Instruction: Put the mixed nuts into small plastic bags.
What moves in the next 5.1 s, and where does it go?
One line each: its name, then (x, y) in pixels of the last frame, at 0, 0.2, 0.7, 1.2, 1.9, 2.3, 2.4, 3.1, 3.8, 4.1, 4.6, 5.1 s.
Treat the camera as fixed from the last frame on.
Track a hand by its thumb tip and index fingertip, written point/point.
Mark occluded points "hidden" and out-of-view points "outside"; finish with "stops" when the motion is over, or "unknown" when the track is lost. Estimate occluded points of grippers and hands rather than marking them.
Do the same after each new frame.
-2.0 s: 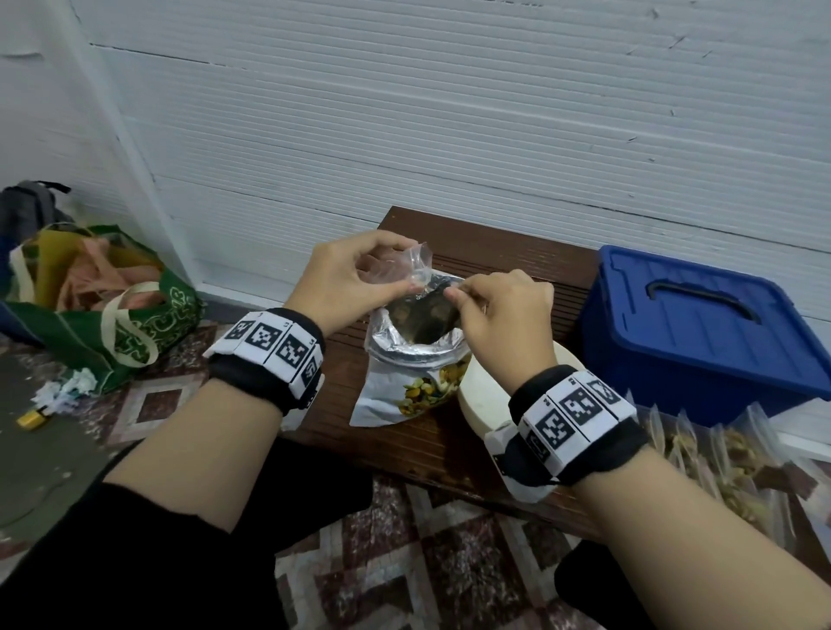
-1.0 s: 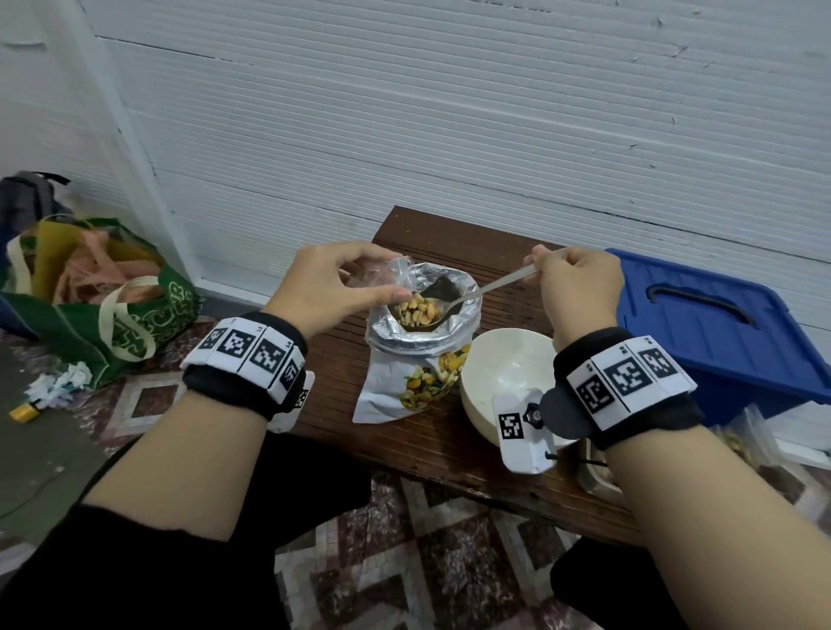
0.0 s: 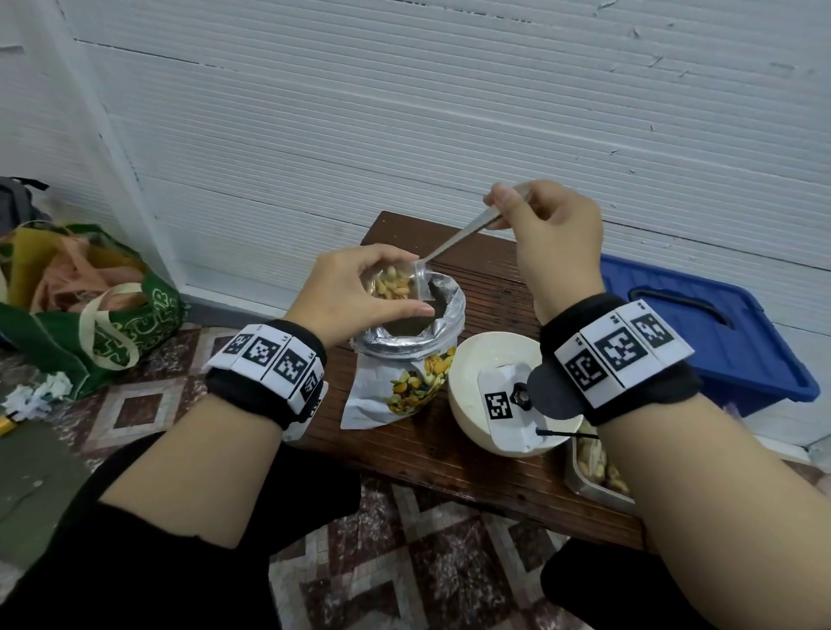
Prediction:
metal spoon: (457, 238) (461, 224) (478, 259) (476, 268) (472, 278) (476, 256) (465, 253) (468, 248) (445, 306) (460, 295) (487, 262) (442, 232)
small clear plastic bag: (393, 282) (391, 272) (371, 275) (378, 292) (361, 277) (373, 279) (379, 278) (370, 274) (374, 284) (371, 281) (364, 271) (383, 272)
left hand: (433, 317)/(421, 267) (423, 301)/(411, 255) (402, 301)/(393, 276) (412, 317)/(402, 279) (390, 307)/(380, 273) (404, 309)/(394, 266) (408, 310)/(400, 267) (395, 298)/(386, 273) (401, 311)/(394, 274) (398, 306)/(391, 278) (390, 301)/(383, 260) (418, 299)/(406, 258)
right hand: (493, 183)/(484, 208) (499, 177)/(490, 190) (526, 204)/(517, 225) (431, 287)/(432, 303) (539, 229)/(520, 249) (539, 206)/(519, 222) (526, 200)/(507, 221) (515, 184)/(504, 203) (462, 264)/(452, 288) (517, 246)/(496, 268) (560, 214)/(541, 229) (494, 162)/(472, 188)

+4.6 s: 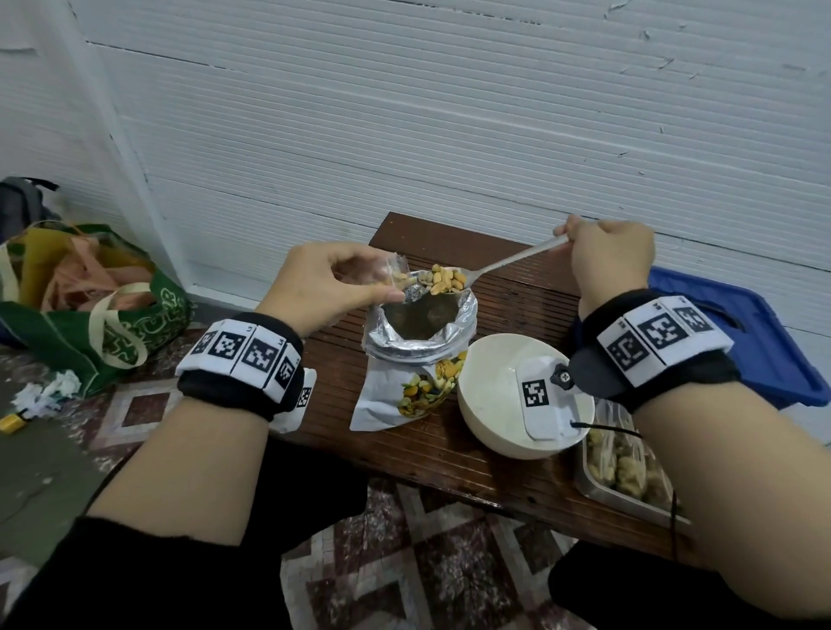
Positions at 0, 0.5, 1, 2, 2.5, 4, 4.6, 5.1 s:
metal spoon: (499, 264) (456, 233) (508, 200) (464, 292) stops
small clear plastic bag: (377, 273) (396, 273) (377, 256) (415, 255) (570, 315) (716, 446) hidden hidden
left hand: (403, 302)/(396, 262) (431, 301)/(419, 259) (400, 254)/(384, 240) (437, 253)/(428, 230) (608, 343)/(591, 289) (586, 393)/(576, 375) (566, 406)/(545, 366) (585, 394)/(561, 368)
right hand: (573, 216)/(554, 231) (509, 164)/(486, 190) (589, 136)/(563, 157) (491, 243)/(483, 265) (599, 291)/(602, 318) (705, 411)/(717, 437) (721, 380)/(732, 377) (722, 376)/(727, 371)

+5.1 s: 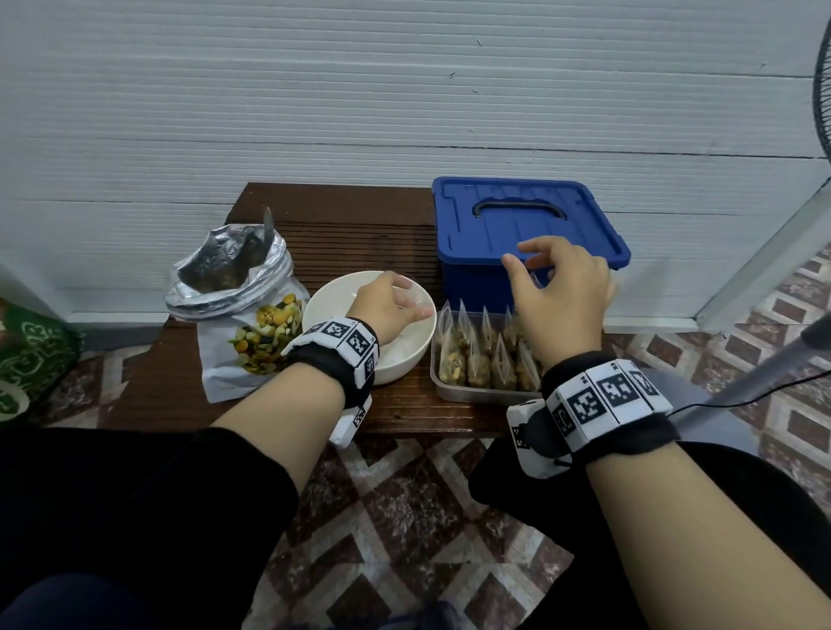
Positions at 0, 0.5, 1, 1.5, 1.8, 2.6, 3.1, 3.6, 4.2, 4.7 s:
metal spoon: (267, 233) (267, 233) (267, 233) (267, 233) (267, 233) (267, 233) (267, 233) (265, 236) (263, 240) (244, 244)
small clear plastic bag: (412, 304) (415, 263) (433, 268) (432, 283) (441, 289) (430, 284) (417, 283) (274, 206) (144, 198) (190, 224)
left hand: (431, 308)/(412, 290) (409, 252)/(402, 220) (406, 243)/(409, 251) (448, 296)/(407, 223) (465, 328)/(463, 255) (455, 311)/(441, 263) (438, 301)/(428, 272) (300, 218)/(281, 177) (175, 212)/(150, 176) (217, 240)/(204, 206)
right hand: (511, 255)/(520, 249) (469, 261)/(479, 251) (457, 277)/(459, 292) (459, 277)/(457, 284) (450, 283)/(452, 288) (459, 283)/(449, 277) (451, 268)/(443, 277) (381, 239)/(375, 248) (247, 215)/(265, 216) (244, 230)/(243, 235)

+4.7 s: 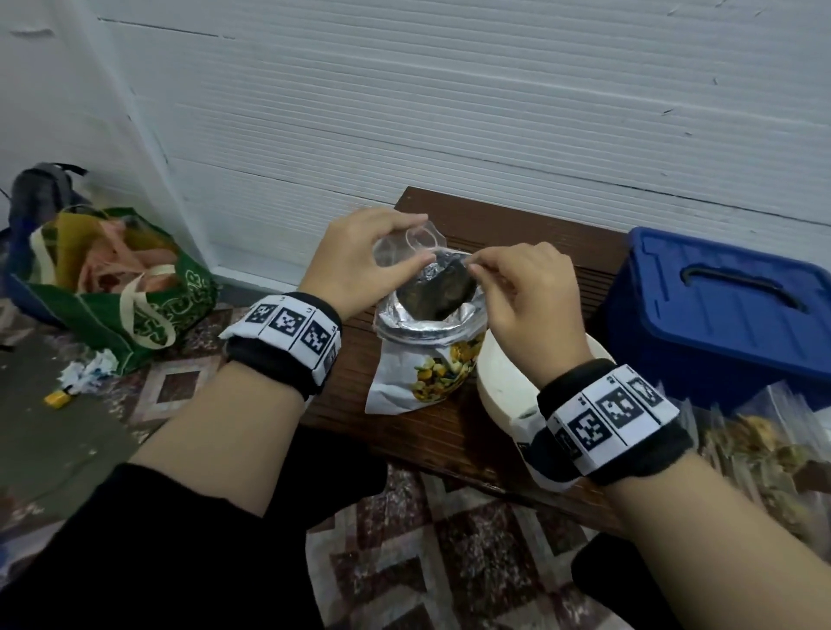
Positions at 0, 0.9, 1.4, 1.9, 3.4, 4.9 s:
metal spoon: (465, 279) (490, 293) (517, 256) (496, 235) (476, 292) (502, 236)
small clear plastic bag: (409, 244) (412, 252) (385, 256) (416, 263) (407, 256) (415, 264)
left hand: (432, 266)/(424, 228) (434, 272)/(425, 230) (416, 280)/(404, 238) (451, 293)/(434, 250) (440, 276)/(423, 253) (444, 295)/(435, 245)
right hand: (475, 269)/(468, 271) (550, 238)/(542, 258) (611, 203)/(609, 229) (579, 177)/(567, 199) (492, 258)/(495, 277) (583, 177)/(568, 200)

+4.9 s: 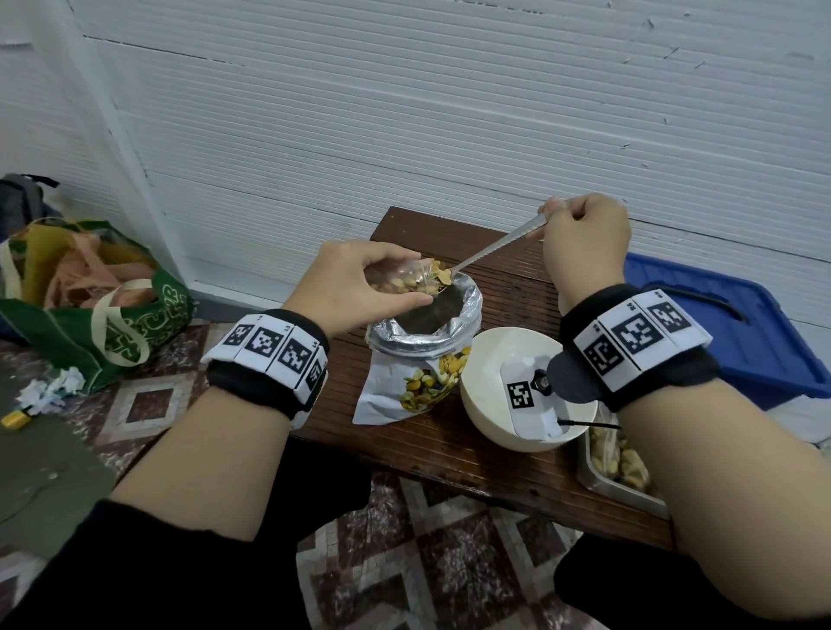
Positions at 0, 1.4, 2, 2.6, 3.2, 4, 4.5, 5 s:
metal spoon: (483, 252) hidden (473, 292) (504, 249) (474, 241) (520, 184) (467, 292) (463, 288)
small clear plastic bag: (404, 277) (391, 263) (392, 261) (378, 267) (402, 273) (391, 251) (393, 248) (449, 238)
left hand: (431, 305)/(422, 260) (416, 279)/(409, 265) (415, 274)/(407, 260) (407, 286)/(398, 261) (432, 295)/(423, 255) (417, 263)/(399, 243) (419, 255)/(401, 233) (466, 251)/(454, 217)
right hand: (554, 201)/(541, 221) (439, 288)/(448, 302) (526, 248)/(514, 266) (581, 207)/(566, 242) (539, 184)/(529, 203) (615, 123)/(613, 140) (476, 263)/(482, 283) (507, 219)/(492, 253)

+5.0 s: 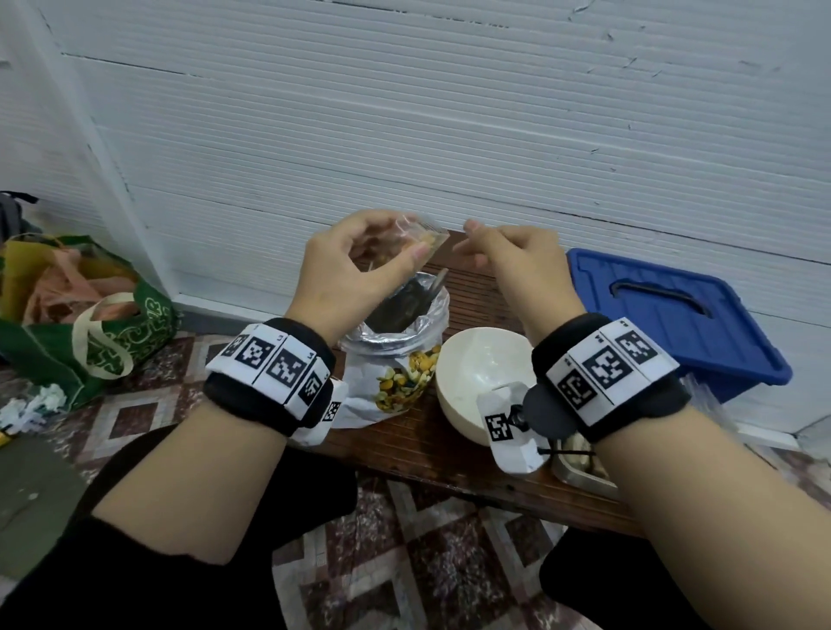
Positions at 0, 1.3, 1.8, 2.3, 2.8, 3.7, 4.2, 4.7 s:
small clear plastic bag: (408, 242) (650, 386) (655, 407) (645, 411) (638, 414) hidden hidden hidden
small clear plastic bag: hidden hidden hidden hidden hidden (560, 358) (583, 351) (601, 360)
left hand: (427, 253)/(414, 222) (649, 420)/(636, 356) (534, 377)/(530, 356) (511, 411)/(500, 364) (503, 421)/(503, 378) (557, 331)/(546, 339) (542, 324)/(530, 338) (627, 410)/(631, 332)
right hand: (466, 222)/(453, 255) (660, 366)/(683, 397) (654, 377)/(671, 397) (634, 369)/(654, 368) (637, 353)/(651, 334) (568, 384)/(582, 362) (606, 357)/(609, 369) (606, 356)/(608, 370)

